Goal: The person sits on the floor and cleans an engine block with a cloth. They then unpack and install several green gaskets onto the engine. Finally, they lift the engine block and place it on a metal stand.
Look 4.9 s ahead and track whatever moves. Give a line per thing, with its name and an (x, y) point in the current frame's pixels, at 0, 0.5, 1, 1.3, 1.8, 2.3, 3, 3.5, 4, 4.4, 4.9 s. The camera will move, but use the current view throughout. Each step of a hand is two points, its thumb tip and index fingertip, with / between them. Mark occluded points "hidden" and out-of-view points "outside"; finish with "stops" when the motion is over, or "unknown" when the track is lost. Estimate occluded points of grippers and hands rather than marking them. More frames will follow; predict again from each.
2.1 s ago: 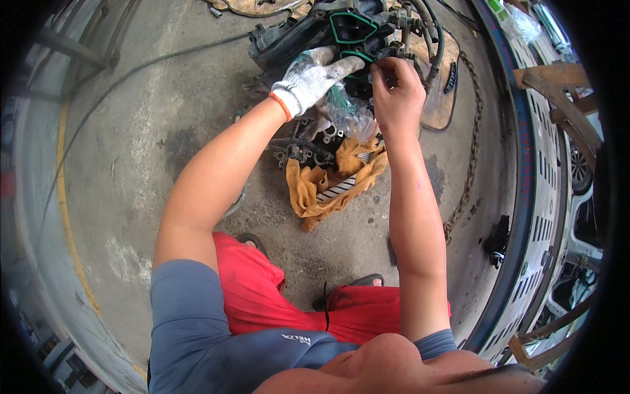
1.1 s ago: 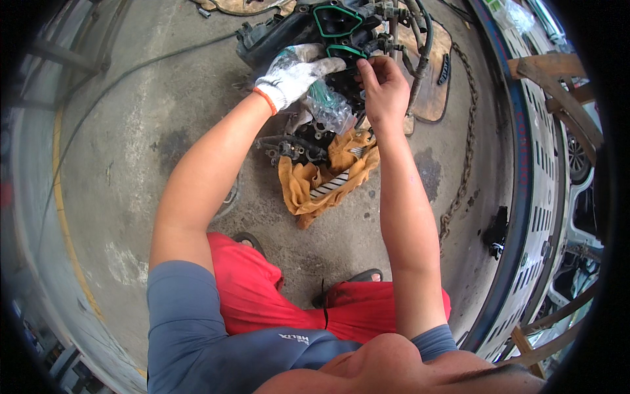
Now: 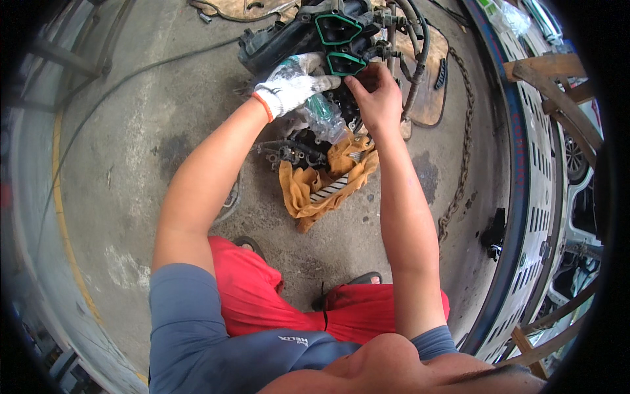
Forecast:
clear plastic zip bag: (324, 116) (330, 113) (330, 112) (330, 108) (331, 106) (325, 111) (328, 108) (333, 110) (325, 109) (328, 103) (331, 105)
left hand: (339, 82)/(332, 74) (337, 78)/(331, 68) (336, 76)/(327, 65) (339, 65)/(331, 65) (341, 63)/(330, 65) (336, 68)/(331, 69) (340, 78)/(330, 72) (334, 75)/(325, 67) (341, 75)/(326, 72) (344, 57)/(331, 68) (349, 57)/(327, 64)
right hand: (347, 79)/(361, 74) (346, 78)/(361, 72) (346, 76)/(362, 71) (354, 67)/(363, 70) (355, 63)/(361, 73) (357, 63)/(361, 73) (351, 73)/(360, 73) (346, 77)/(360, 73) (352, 68)/(359, 73) (357, 63)/(356, 73) (354, 61)/(357, 74)

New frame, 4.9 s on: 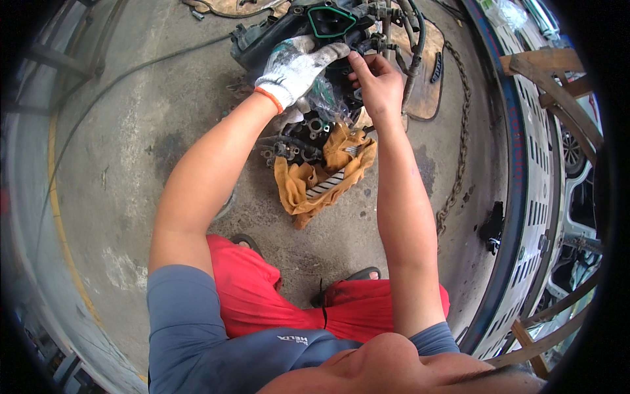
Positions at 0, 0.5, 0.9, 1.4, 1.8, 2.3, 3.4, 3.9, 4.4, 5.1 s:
clear plastic zip bag: (326, 98) (318, 102) (318, 98) (283, 106) (263, 138) (338, 166) (377, 164) (392, 177) (413, 154) (421, 157)
loose white and grey work glove: (291, 114) (285, 112) (284, 112) (254, 113) hidden hidden (360, 157) (370, 165) (370, 167) (381, 172)
left hand: (344, 50)/(322, 57) (327, 65)/(322, 67) (328, 68)/(321, 68) (287, 66)/(288, 71) (269, 105)/(285, 100) (358, 139)/(377, 127) (403, 117)/(407, 122) (412, 117)/(417, 120) (411, 137)/(416, 114) (419, 143)/(421, 125)
right hand: (349, 54)/(352, 67) (354, 60)/(353, 63) (346, 67)/(355, 66) (318, 129)/(320, 122) (312, 150)/(311, 145) (380, 172)/(376, 169) (417, 185)/(414, 174) (423, 183)/(420, 172) (449, 171)/(457, 161) (427, 168)/(423, 160)

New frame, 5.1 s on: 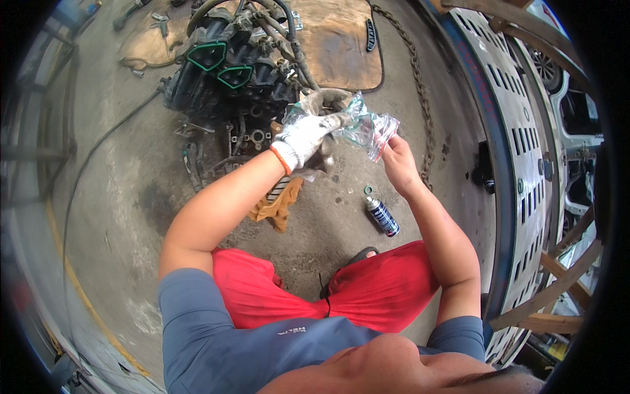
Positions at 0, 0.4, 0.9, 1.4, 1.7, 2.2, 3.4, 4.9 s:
clear plastic zip bag: (368, 128) (372, 133) (397, 124) (365, 165) (360, 228) stops
green rubber gasket: hidden hidden hidden (424, 110) (375, 123) (283, 123) (267, 97) (264, 89)
green rubber gasket: hidden hidden hidden (434, 125) (384, 140) (316, 131) hidden hidden
loose white and grey work glove: (318, 159) (324, 166) (327, 166) (324, 172) (323, 176) (273, 168) (265, 162) (262, 153)
left hand: (345, 118)/(344, 100) (355, 131)/(355, 125) (348, 125)/(350, 139) (347, 156)/(332, 146) (364, 149)/(356, 143) (280, 121)/(284, 131) (261, 110)/(261, 110) (257, 92)/(254, 96)
right hand: (368, 138)/(366, 131) (371, 140)/(367, 136) (402, 129)/(399, 123) (432, 120)/(423, 117) (387, 131)/(381, 132) (319, 131)/(302, 117) (270, 107)/(278, 116) (277, 88)/(284, 93)

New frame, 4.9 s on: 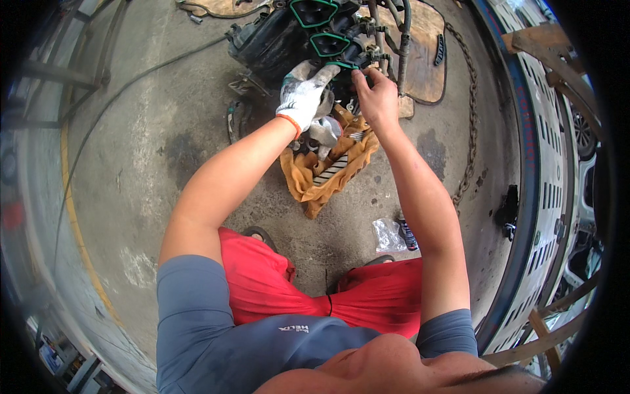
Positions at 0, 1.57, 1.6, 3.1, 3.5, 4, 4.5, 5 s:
left hand: (337, 69)/(329, 73) (339, 64)/(335, 68) (340, 64)/(335, 68) (337, 81)/(329, 83) (337, 86)/(328, 81) (338, 80)/(332, 82) (331, 78)/(329, 84) (334, 69)/(326, 83)
right hand: (354, 72)/(358, 79) (352, 70)/(351, 86) (353, 71)/(351, 87) (350, 77)/(355, 79) (347, 82)/(355, 80) (345, 81)/(355, 79) (346, 80)/(355, 79) (348, 75)/(353, 78)

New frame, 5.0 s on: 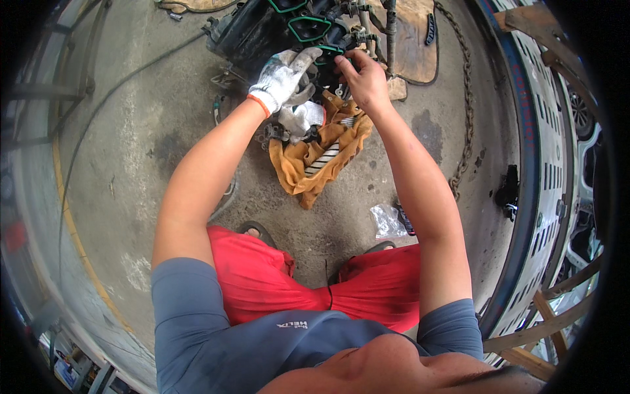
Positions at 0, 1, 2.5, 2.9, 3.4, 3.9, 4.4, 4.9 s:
green rubber gasket: hidden hidden hidden (341, 101) (332, 87) (335, 81) (332, 86) (339, 96)
loose white and grey work glove: (301, 117) (301, 116) (302, 117) (299, 120) (300, 130) stops
left hand: (319, 54)/(312, 69) (320, 57)/(314, 69) (321, 68)/(317, 67) (314, 84)/(309, 80) (328, 100)/(324, 99) (334, 89)/(322, 87) (331, 90)/(325, 89) (325, 93)/(330, 93)
right hand: (335, 60)/(340, 63) (336, 53)/(339, 63) (331, 65)/(341, 63) (347, 93)/(342, 87) (331, 88)/(335, 88) (339, 91)/(340, 90) (339, 93)/(336, 93) (346, 90)/(345, 90)

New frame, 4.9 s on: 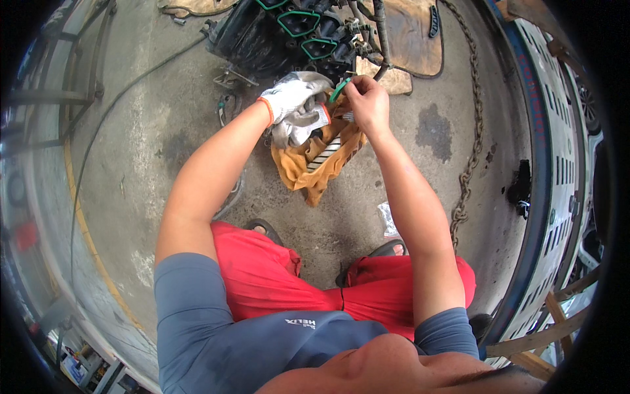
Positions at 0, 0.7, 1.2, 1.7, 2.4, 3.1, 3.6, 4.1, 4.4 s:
green rubber gasket: (339, 91) (332, 70) stops
left hand: (324, 88)/(330, 88) (328, 75)/(312, 71) (326, 74)/(315, 76) (328, 73)/(316, 76) (327, 70)/(318, 69) (329, 70)/(323, 68) (331, 69)/(321, 70) (328, 79)/(319, 70) (330, 79)/(317, 71)
right hand: (345, 84)/(345, 85) (343, 71)/(345, 75) (342, 74)/(346, 78) (345, 71)/(345, 77) (345, 70)/(351, 71) (345, 69)/(351, 73) (346, 71)/(352, 73) (344, 78)/(350, 74) (339, 78)/(351, 77)

